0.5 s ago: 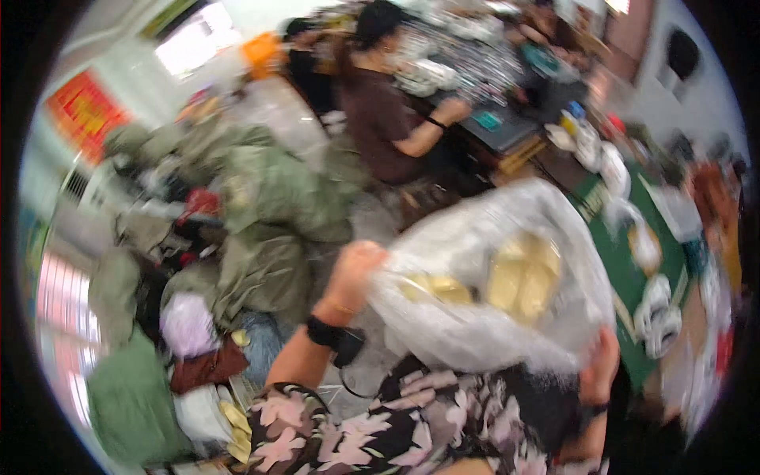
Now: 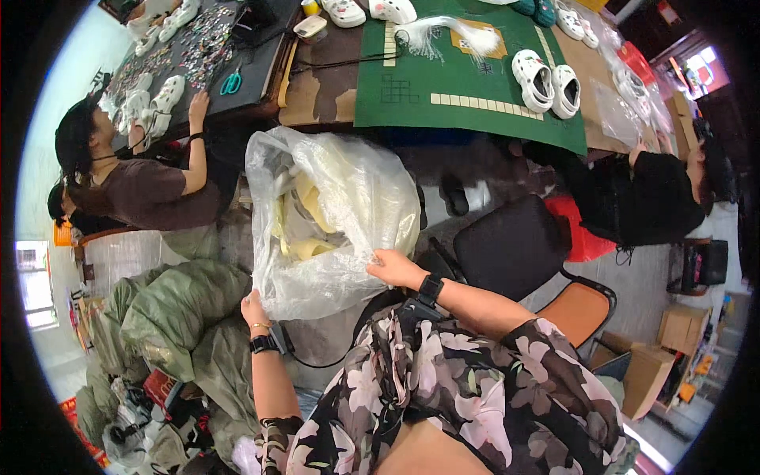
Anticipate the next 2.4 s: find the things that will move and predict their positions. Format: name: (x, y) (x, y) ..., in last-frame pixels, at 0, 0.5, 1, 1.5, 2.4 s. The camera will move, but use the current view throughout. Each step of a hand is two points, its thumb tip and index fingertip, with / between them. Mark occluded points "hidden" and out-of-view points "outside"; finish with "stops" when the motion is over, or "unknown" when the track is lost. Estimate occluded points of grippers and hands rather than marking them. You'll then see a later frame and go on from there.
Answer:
large translucent plastic bag of yellow slippers: (330, 223) (320, 225) (322, 224) (310, 211) (316, 228)
left hand: (253, 289)/(255, 291) (236, 302)/(242, 303) (238, 307)/(242, 309) (267, 279)/(246, 278) (352, 197)/(348, 204)
right hand: (367, 266)/(377, 265) (375, 262)/(384, 261) (384, 247)/(393, 240) (469, 143)/(477, 145) (478, 118)/(488, 124)

